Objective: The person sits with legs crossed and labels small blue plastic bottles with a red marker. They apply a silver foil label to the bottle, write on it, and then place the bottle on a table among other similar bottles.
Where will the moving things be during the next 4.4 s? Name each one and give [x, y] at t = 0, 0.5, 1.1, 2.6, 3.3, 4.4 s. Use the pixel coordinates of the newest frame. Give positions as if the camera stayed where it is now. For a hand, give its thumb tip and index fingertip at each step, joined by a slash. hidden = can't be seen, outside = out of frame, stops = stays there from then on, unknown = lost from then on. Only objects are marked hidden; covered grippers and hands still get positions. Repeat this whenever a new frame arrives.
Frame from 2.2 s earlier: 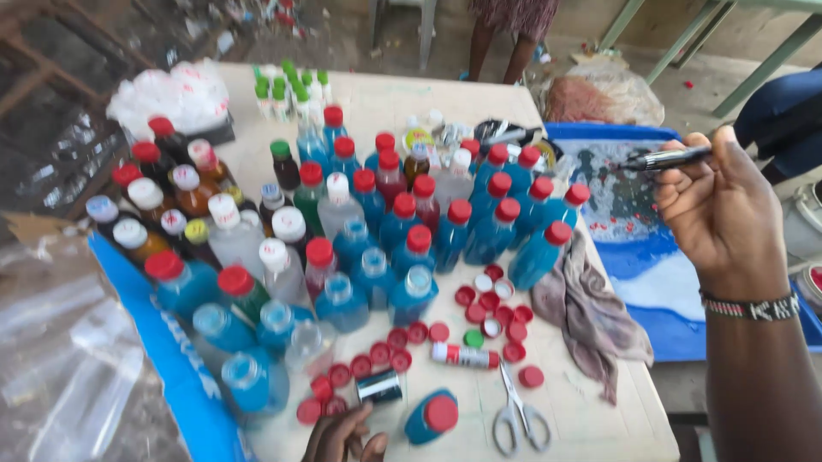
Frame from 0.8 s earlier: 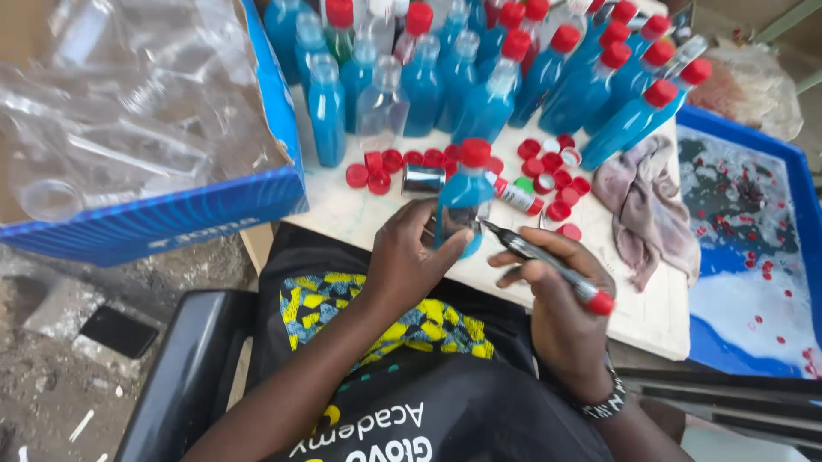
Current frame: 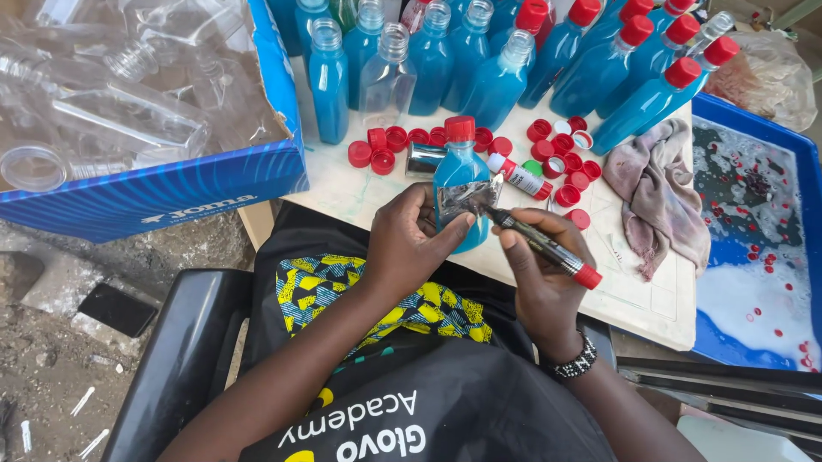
blue bottle with red cap and silver label: [461, 186] [460, 207] [449, 207] stops
black marker with red cap: [541, 245] [547, 227] [559, 223] [528, 249] [529, 242] [536, 234]
left hand: [473, 215]/[449, 204] [483, 230]/[451, 184] [469, 221]/[471, 184] [429, 180]/[461, 179] [437, 188]/[470, 185] [434, 187]/[467, 186]
right hand: [506, 234]/[524, 214] [529, 219]/[526, 199] [544, 213]/[537, 194] [486, 240]/[495, 228] [493, 233]/[500, 219] [499, 226]/[506, 215]

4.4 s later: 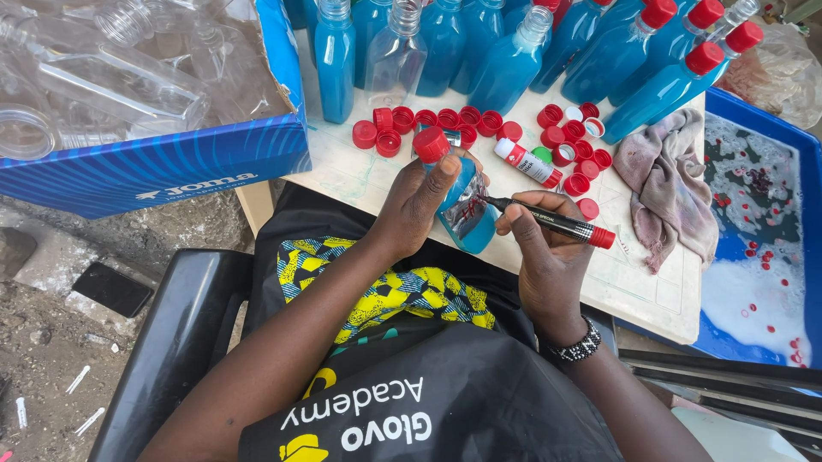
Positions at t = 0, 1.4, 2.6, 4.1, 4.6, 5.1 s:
blue bottle with red cap and silver label: [459, 193] [460, 196] [517, 211] outside outside outside
black marker with red cap: [550, 219] [567, 214] [608, 201] hidden hidden outside
left hand: [447, 165]/[479, 168] [451, 171]/[486, 173] [531, 231]/[524, 166] unknown
right hand: [511, 210]/[518, 199] [532, 199]/[533, 195] [534, 204]/[552, 153] outside outside outside

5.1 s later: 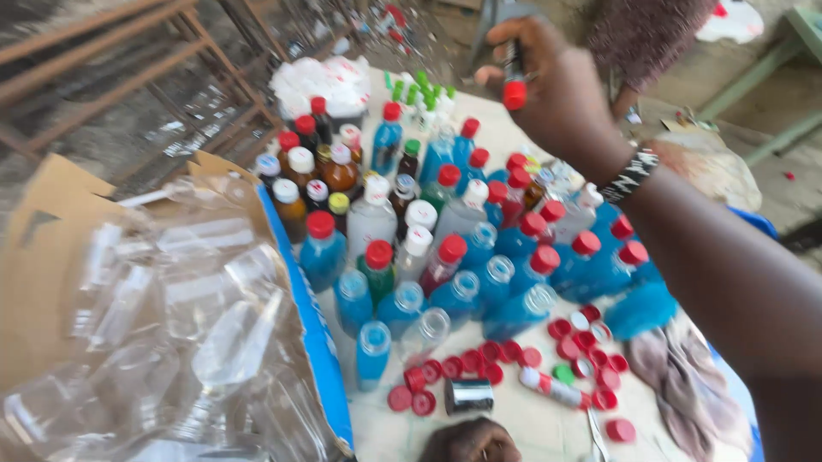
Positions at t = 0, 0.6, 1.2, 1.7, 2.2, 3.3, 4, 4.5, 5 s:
black marker with red cap: [514, 72] [605, 460] [532, 457] [513, 447] [537, 432] [670, 420] [586, 438] [584, 444] [575, 438]
roll of silver foil tape: [469, 397] [469, 397] [469, 397] [469, 397] [469, 397] [469, 397] [475, 401] [512, 430] [515, 443]
stained pinkish-grey cloth: [681, 391] [681, 391] [691, 364] [699, 388] [676, 423] [698, 435] stops
left hand: [518, 454]/[508, 454] outside/[538, 433] outside [534, 460]/[528, 456] [559, 449]/[551, 440] [481, 437]/[482, 415] [458, 423]/[473, 385] [518, 459]/[497, 411] outside/[503, 425]
right hand: [482, 69]/[498, 44] [625, 454]/[604, 424] [653, 370]/[663, 334] [728, 389]/[722, 370] [716, 434]/[714, 398] [695, 421]/[663, 400] [565, 442]/[563, 414] outside/[550, 420] outside/[538, 422]

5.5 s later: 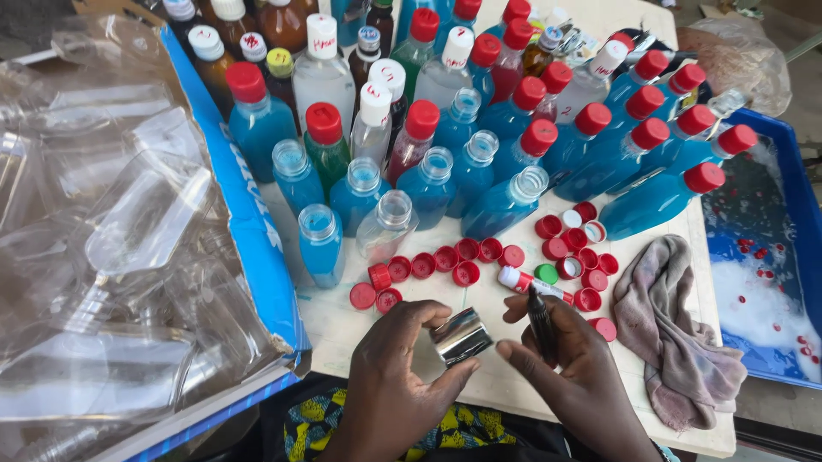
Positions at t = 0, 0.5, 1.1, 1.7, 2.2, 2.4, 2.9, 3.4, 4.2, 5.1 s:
black marker with red cap: [541, 323] [550, 236] [541, 242] stops
roll of silver foil tape: [460, 336] [449, 346] [452, 338] [454, 340] [464, 354] [460, 366] [481, 410] [475, 400] [434, 377] [457, 395]
left hand: [476, 362]/[446, 315] [464, 369]/[445, 316] [468, 358]/[428, 301] [478, 368]/[440, 310] [476, 387]/[455, 326] [478, 394]/[444, 345] [498, 457]/[458, 438] outside/[454, 429] [410, 384]/[406, 350] [446, 399]/[435, 353]
right hand: [501, 345]/[506, 307] [547, 252]/[563, 223] [519, 292]/[515, 280] [477, 362]/[469, 331] [493, 379]/[487, 368] [492, 396]/[494, 387] [555, 381]/[523, 377] [500, 384]/[493, 375] [500, 379]/[496, 365] [527, 390]/[537, 367]

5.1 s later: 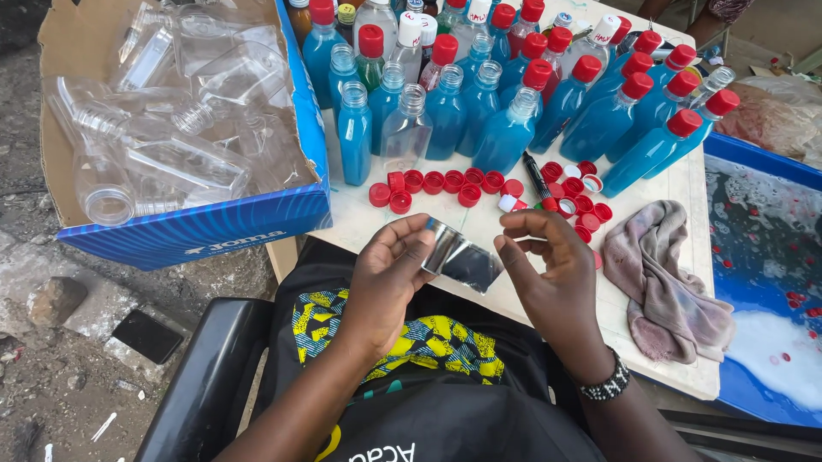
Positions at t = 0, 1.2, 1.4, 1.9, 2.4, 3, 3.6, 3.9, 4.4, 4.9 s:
roll of silver foil tape: [441, 246] [461, 261] [457, 260] [456, 261] [469, 261] [474, 267] [467, 263] [472, 265] [463, 261] [474, 270]
left hand: [429, 234]/[428, 219] [475, 280]/[463, 242] [468, 278]/[458, 238] [466, 280]/[459, 238] [466, 277]/[475, 243] [487, 283]/[476, 238] [480, 275]/[463, 241] [477, 273]/[471, 247] [477, 270]/[455, 240] [486, 286]/[471, 251]
right hand: [496, 240]/[507, 222] [503, 264]/[500, 260] [492, 266]/[494, 259] [492, 267]/[493, 260] [502, 260]/[498, 255] [502, 275]/[503, 246] [503, 266]/[501, 257] [509, 267]/[506, 263] [499, 266]/[502, 260] [518, 273]/[515, 267]

